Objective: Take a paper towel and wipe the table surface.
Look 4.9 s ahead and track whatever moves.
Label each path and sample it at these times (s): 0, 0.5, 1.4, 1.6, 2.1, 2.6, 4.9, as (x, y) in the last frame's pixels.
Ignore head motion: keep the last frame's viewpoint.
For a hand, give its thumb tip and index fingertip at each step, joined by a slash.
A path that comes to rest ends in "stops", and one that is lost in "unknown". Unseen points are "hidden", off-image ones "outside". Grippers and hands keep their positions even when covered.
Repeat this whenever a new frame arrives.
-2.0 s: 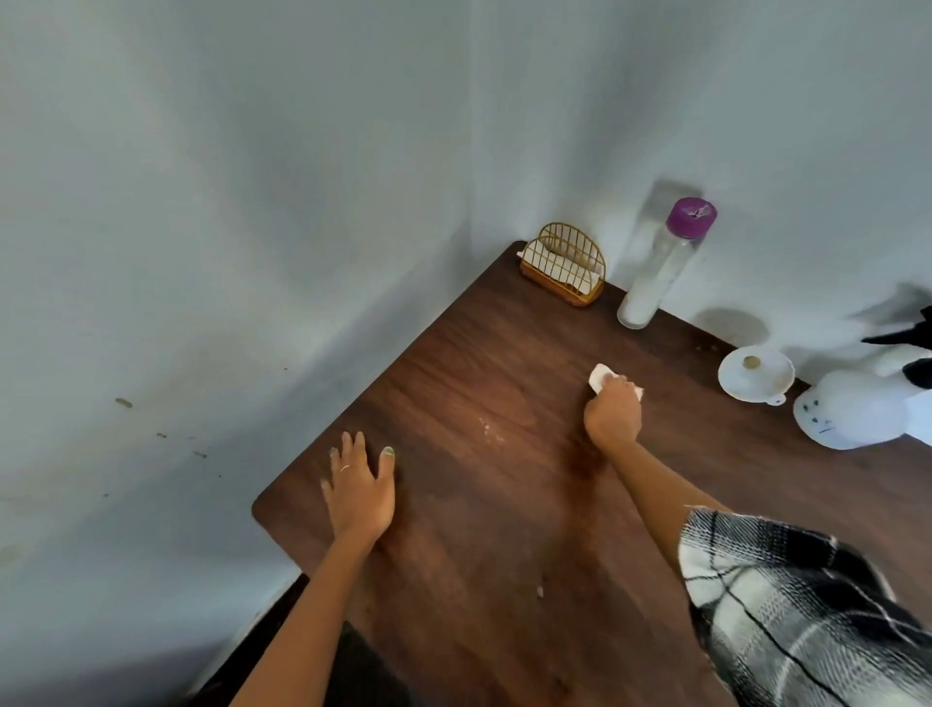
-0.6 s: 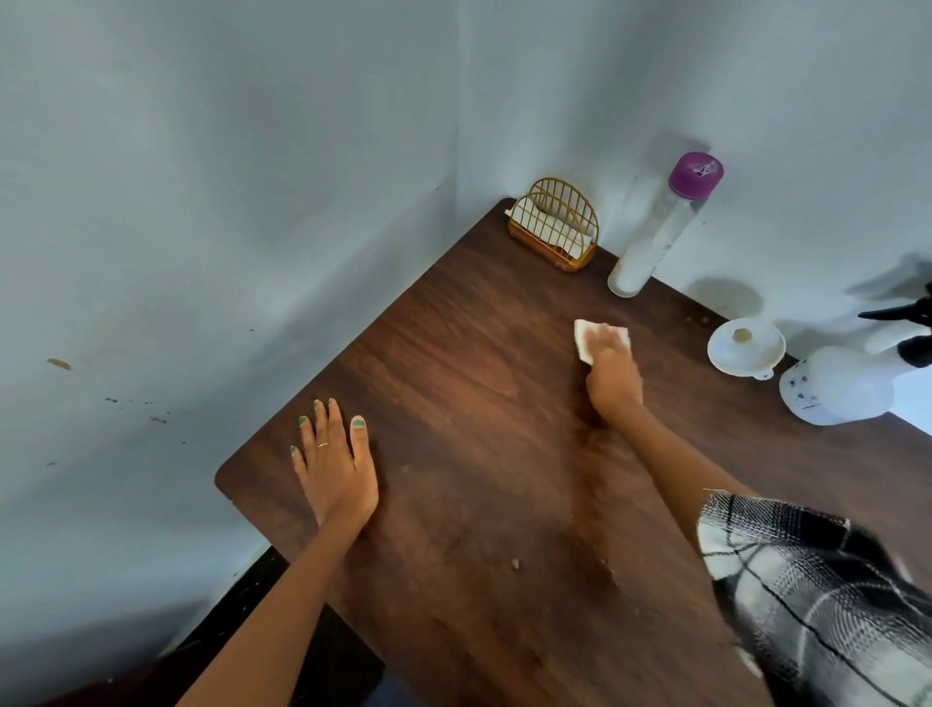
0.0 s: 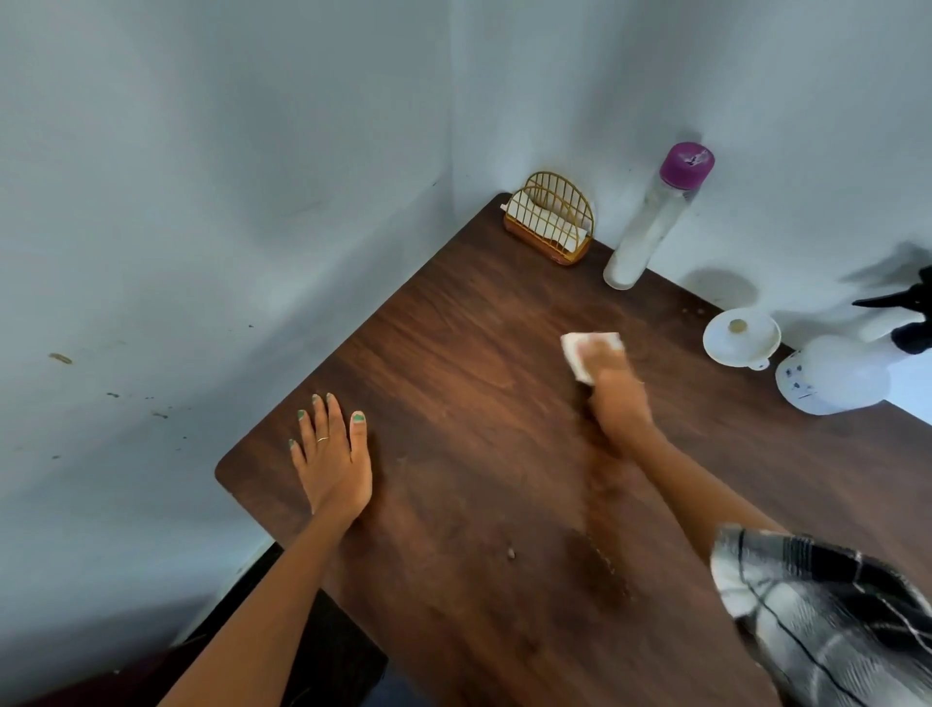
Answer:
white paper towel: (590, 354) (499, 504) (716, 436) (500, 580) (554, 511) (554, 512) (597, 574)
left hand: (356, 417)/(328, 395) (363, 424)/(331, 400) (385, 451)/(347, 423) (385, 452)/(347, 424) (532, 482)/(538, 479) (535, 497)/(532, 493) (466, 482)/(434, 434)
right hand: (581, 373)/(583, 347) (492, 533)/(470, 502) (691, 456)/(692, 429) (511, 561)/(474, 566) (547, 503)/(536, 482) (564, 498)/(559, 475) (603, 589)/(599, 559)

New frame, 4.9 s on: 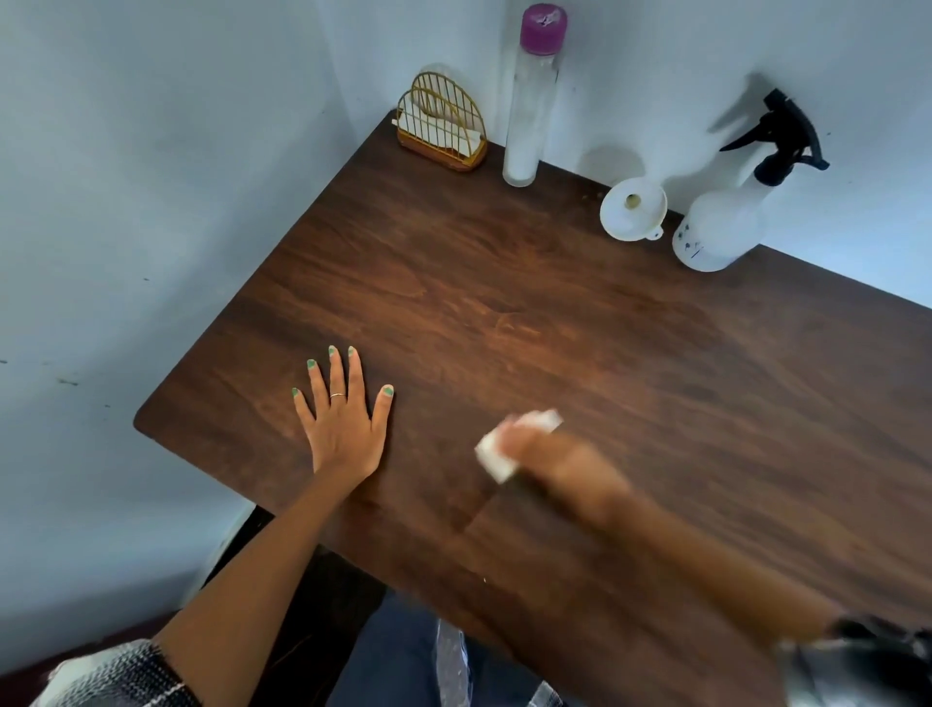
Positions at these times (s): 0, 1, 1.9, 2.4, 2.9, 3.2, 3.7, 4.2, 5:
white paper towel: (514, 443) (614, 398) (431, 270) (515, 246) (247, 404) (536, 263) (384, 441) (429, 499) (484, 592)
left hand: (386, 388)/(349, 350) (389, 390)/(351, 352) (316, 321)/(297, 288) (291, 284)/(279, 257) (294, 256)/(287, 231) (335, 291)/(325, 260) (355, 304)/(345, 275) (443, 386)/(416, 347) (528, 477)/(501, 434)
right hand: (519, 453)/(516, 431) (603, 434)/(590, 403) (428, 286)/(425, 252) (525, 276)/(503, 219) (260, 407)/(250, 386) (549, 289)/(533, 232) (388, 434)/(366, 419) (449, 538)/(412, 507) (480, 629)/(476, 621)

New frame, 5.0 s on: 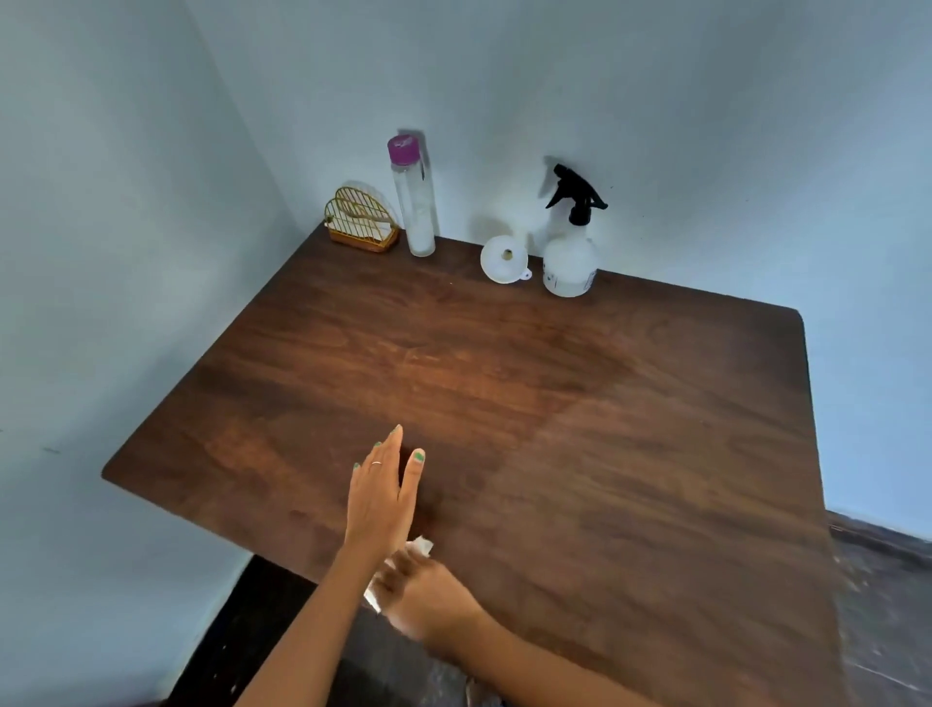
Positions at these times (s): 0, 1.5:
white paper towel: (396, 571) (866, 421)
left hand: (414, 453)/(398, 427) (865, 413)/(849, 394)
right hand: (391, 602)/(391, 600) (861, 422)/(854, 420)

